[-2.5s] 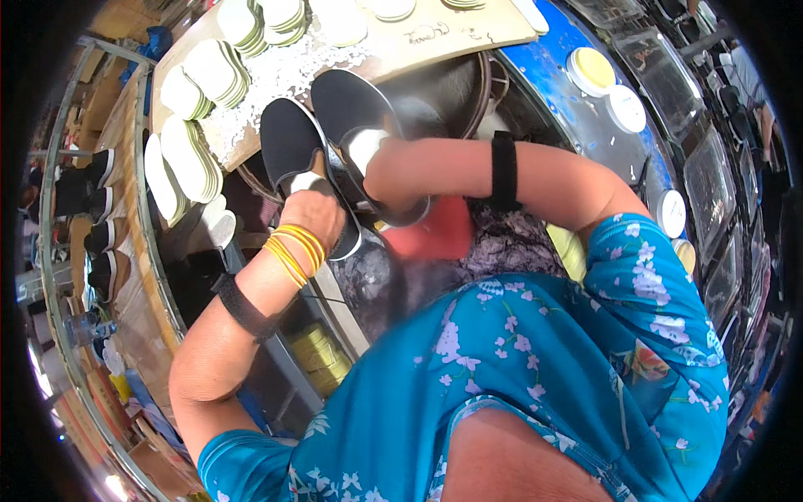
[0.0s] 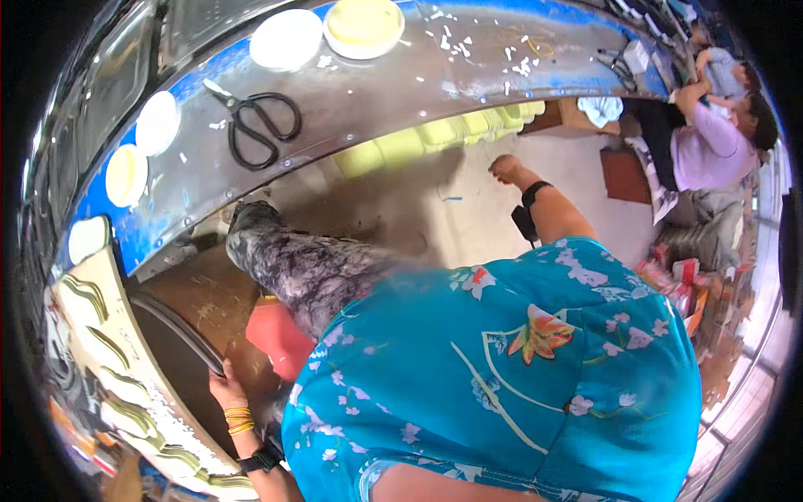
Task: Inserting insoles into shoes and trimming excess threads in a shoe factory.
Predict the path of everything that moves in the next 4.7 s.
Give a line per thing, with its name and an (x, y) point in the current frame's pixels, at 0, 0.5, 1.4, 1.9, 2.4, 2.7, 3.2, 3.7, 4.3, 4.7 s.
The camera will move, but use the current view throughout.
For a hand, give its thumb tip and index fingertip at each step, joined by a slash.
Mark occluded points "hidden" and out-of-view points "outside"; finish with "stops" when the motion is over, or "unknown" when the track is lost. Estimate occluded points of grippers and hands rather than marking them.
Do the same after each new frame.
stack of white and green insoles: hidden hidden hidden hidden hidden hidden (397, 180) (152, 253) (213, 427) (199, 413)
stack of white and green insoles: hidden hidden hidden hidden hidden hidden hidden (191, 302) (234, 449) (237, 444)
left hand: (226, 359)/(216, 358) (235, 380)/(232, 392) (235, 392)/(241, 403) (237, 399)/(238, 403) (247, 390)/(246, 399) (242, 375)/(240, 384) (238, 349)/(234, 359) (247, 396)/(215, 377) (226, 436)/(218, 456) (237, 430)/(221, 453)

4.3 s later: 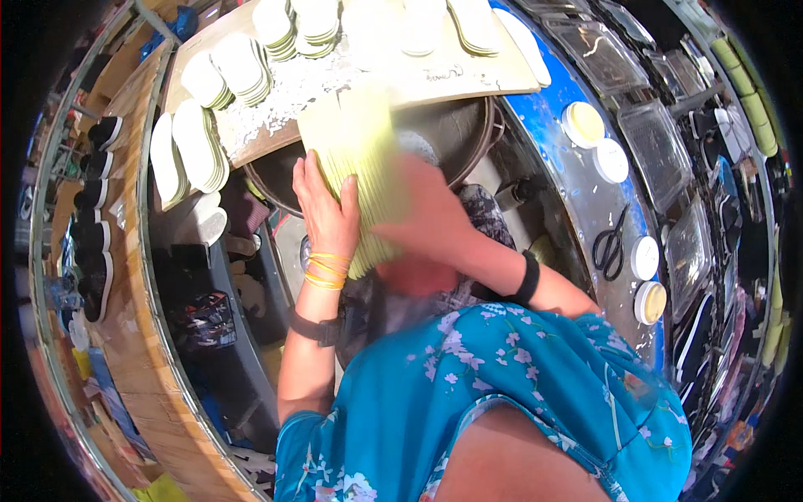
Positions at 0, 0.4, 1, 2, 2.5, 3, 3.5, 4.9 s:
stack of white and green insoles: (374, 169) (374, 146) (431, 76) (366, 21) stops
stack of white and green insoles: (336, 188) (336, 188) (193, 168) (308, 88) (349, 213) (468, 24) (424, 1) (427, 8)
left hand: (352, 181)/(311, 156) (357, 196)/(310, 158) (210, 192)/(157, 191) (303, 168)/(287, 147) (395, 287)/(428, 271) (309, 185)/(306, 170) (343, 201)/(341, 193) (403, 199)/(389, 161)
right hand: (381, 224)/(399, 162) (409, 225)/(406, 171) (498, 134)/(469, 82) (343, 168)/(355, 97) (412, 248)/(369, 206) (510, 88)/(490, 69) (412, 13)/(411, 18) (576, 183)/(576, 157)

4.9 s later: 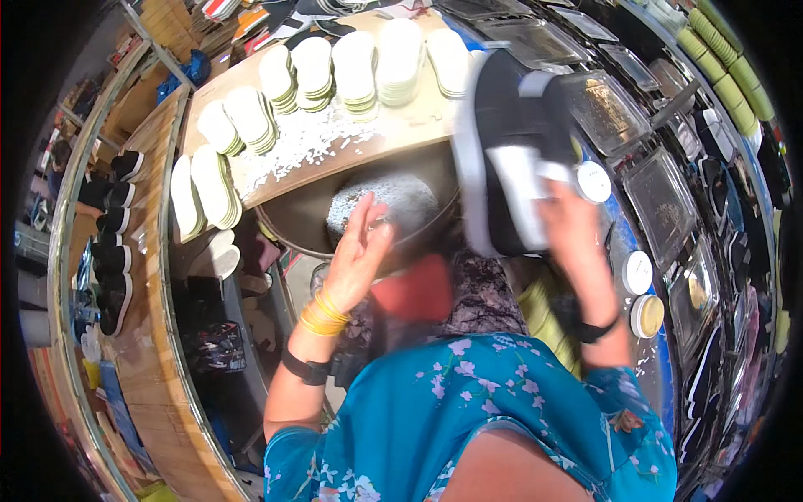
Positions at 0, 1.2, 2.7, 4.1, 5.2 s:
pair of black shoes with white trim: (514, 153) (318, 220) (266, 254) (158, 451) outside
black-handled scissors: hidden (605, 249) (398, 265) (405, 241) (569, 207)
left hand: (386, 233)/(376, 202) (304, 244)/(293, 247) (269, 285)/(284, 262) (148, 454)/(145, 461) (339, 379)/(337, 379)
right hand: (546, 206)/(545, 183) (604, 250)/(600, 236) (412, 277)/(398, 249) (405, 252)/(400, 232) (564, 215)/(571, 194)

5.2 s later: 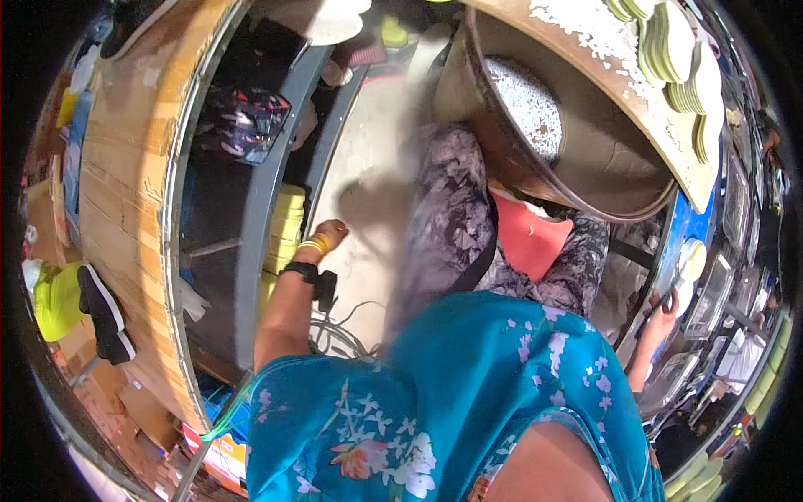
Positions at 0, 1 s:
left hand: (347, 230)/(344, 228) (289, 37)/(265, 59)
right hand: (656, 298)/(670, 290) (633, 360)/(639, 361)

